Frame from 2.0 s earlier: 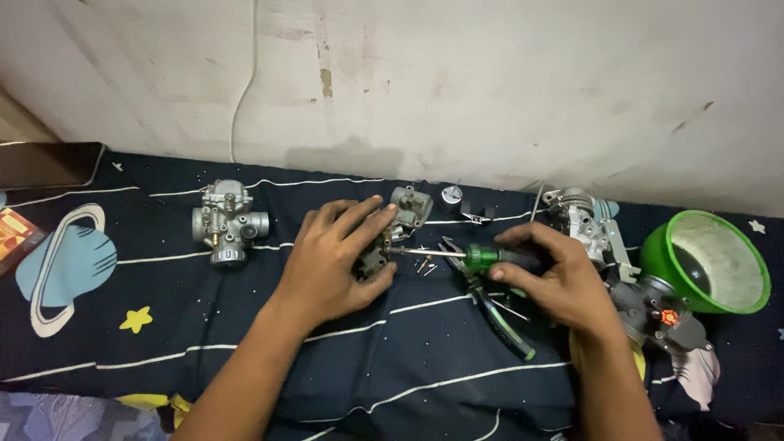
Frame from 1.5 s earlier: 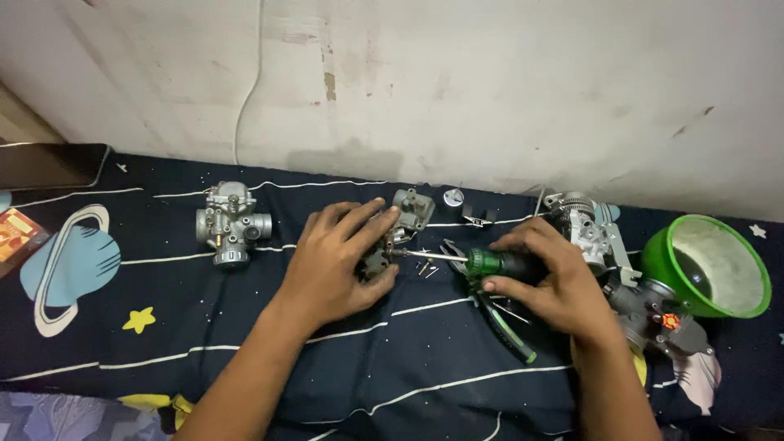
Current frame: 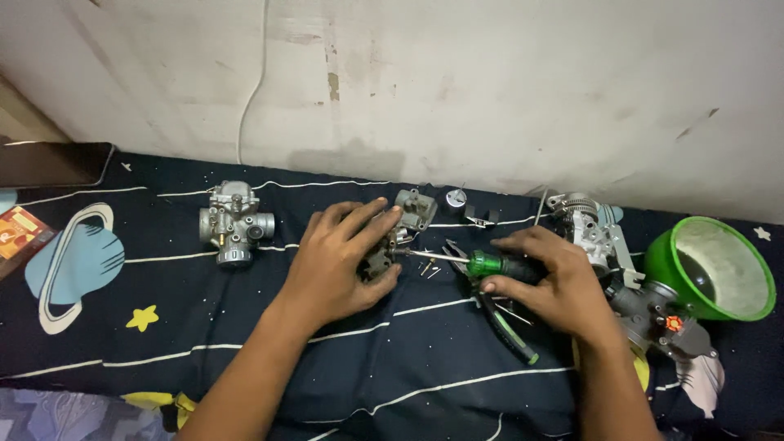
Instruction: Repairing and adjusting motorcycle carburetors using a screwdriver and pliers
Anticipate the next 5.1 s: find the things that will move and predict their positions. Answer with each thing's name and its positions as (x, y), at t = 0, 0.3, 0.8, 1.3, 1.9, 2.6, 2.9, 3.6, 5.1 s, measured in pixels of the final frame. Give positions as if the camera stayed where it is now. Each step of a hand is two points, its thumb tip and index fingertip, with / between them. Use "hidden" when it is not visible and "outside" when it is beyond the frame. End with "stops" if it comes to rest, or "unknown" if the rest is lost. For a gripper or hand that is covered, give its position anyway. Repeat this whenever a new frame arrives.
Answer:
right hand: (483, 282)/(492, 246) (483, 274)/(487, 247) (491, 270)/(495, 247) (488, 282)/(497, 249) (498, 257)/(493, 255) (491, 286)/(499, 252) (491, 283)/(500, 245) (494, 271)/(498, 250) (492, 273)/(495, 245)

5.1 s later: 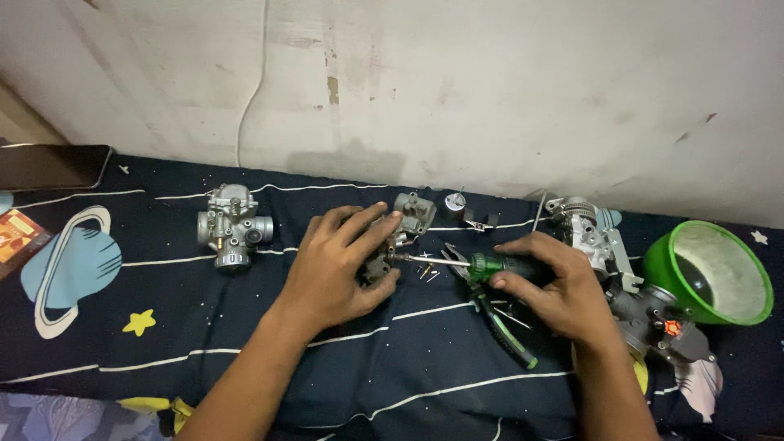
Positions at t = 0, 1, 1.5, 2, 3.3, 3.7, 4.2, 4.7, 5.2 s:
right hand: (491, 277)/(494, 249) (500, 261)/(490, 262) (493, 281)/(498, 250) (489, 280)/(491, 254) (490, 280)/(494, 251) (504, 258)/(497, 255) (499, 279)/(505, 247) (513, 261)/(498, 249) (502, 268)/(498, 251)

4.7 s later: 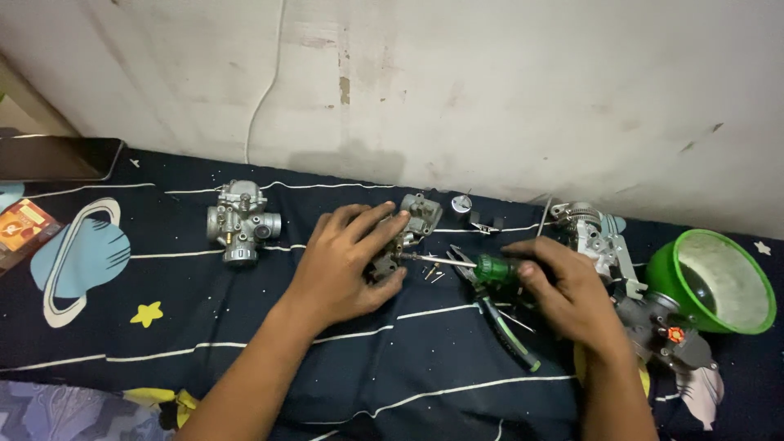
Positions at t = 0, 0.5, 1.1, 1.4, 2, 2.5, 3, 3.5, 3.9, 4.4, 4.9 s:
right hand: (519, 264)/(504, 252) (508, 270)/(504, 254) (495, 293)/(498, 259) (511, 263)/(497, 263) (500, 285)/(504, 257) (492, 299)/(499, 263) (509, 268)/(495, 264) (502, 290)/(504, 259) (520, 263)/(501, 265) (506, 272)/(501, 256) (497, 291)/(499, 255)

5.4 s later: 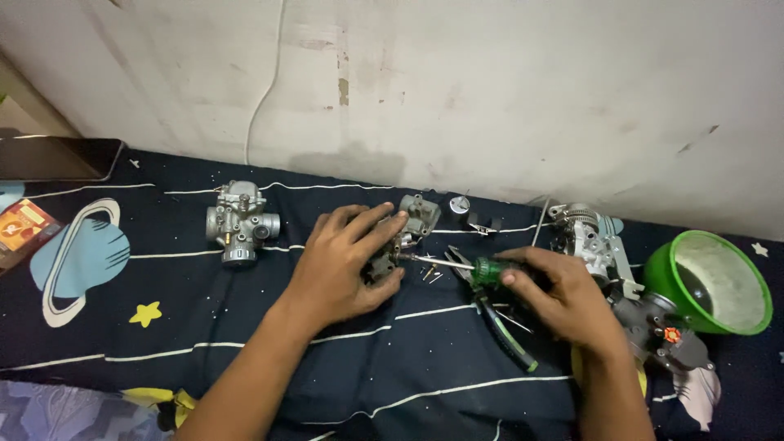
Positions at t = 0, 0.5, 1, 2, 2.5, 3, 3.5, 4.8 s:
right hand: (505, 274)/(497, 261) (493, 297)/(499, 261) (505, 271)/(496, 261) (501, 277)/(493, 253) (495, 292)/(502, 259) (500, 276)/(492, 266) (496, 290)/(498, 259) (486, 294)/(493, 262)

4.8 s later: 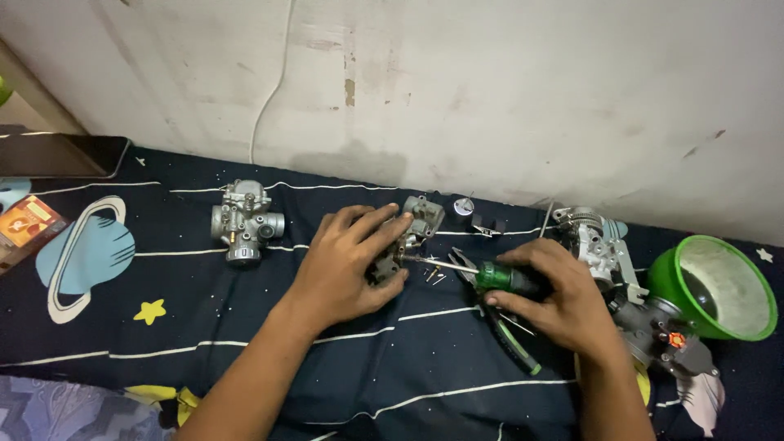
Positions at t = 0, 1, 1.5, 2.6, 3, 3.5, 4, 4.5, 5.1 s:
right hand: (490, 296)/(498, 264) (495, 290)/(498, 258) (494, 287)/(504, 260) (491, 290)/(492, 257) (506, 278)/(497, 257) (492, 296)/(502, 260) (491, 291)/(490, 259) (497, 286)/(501, 260) (488, 295)/(498, 264)

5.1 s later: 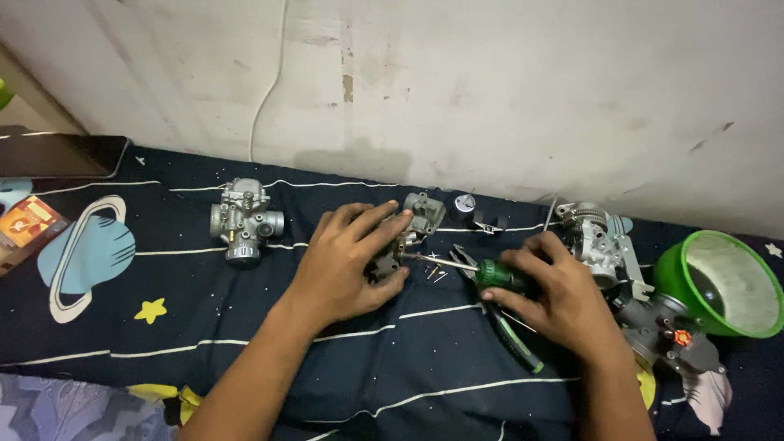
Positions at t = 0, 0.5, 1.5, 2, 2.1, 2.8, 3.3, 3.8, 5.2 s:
green and black handled screwdriver: (492, 273) (493, 270) (494, 270) (493, 273) (493, 273) (493, 274) (491, 276) (490, 275) (499, 297)
right hand: (489, 292)/(499, 260) (500, 278)/(494, 256) (491, 291)/(499, 253) (492, 292)/(504, 262) (494, 295)/(507, 264) (499, 288)/(495, 263) (488, 297)/(489, 263) (487, 292)/(486, 260) (497, 313)/(484, 279)

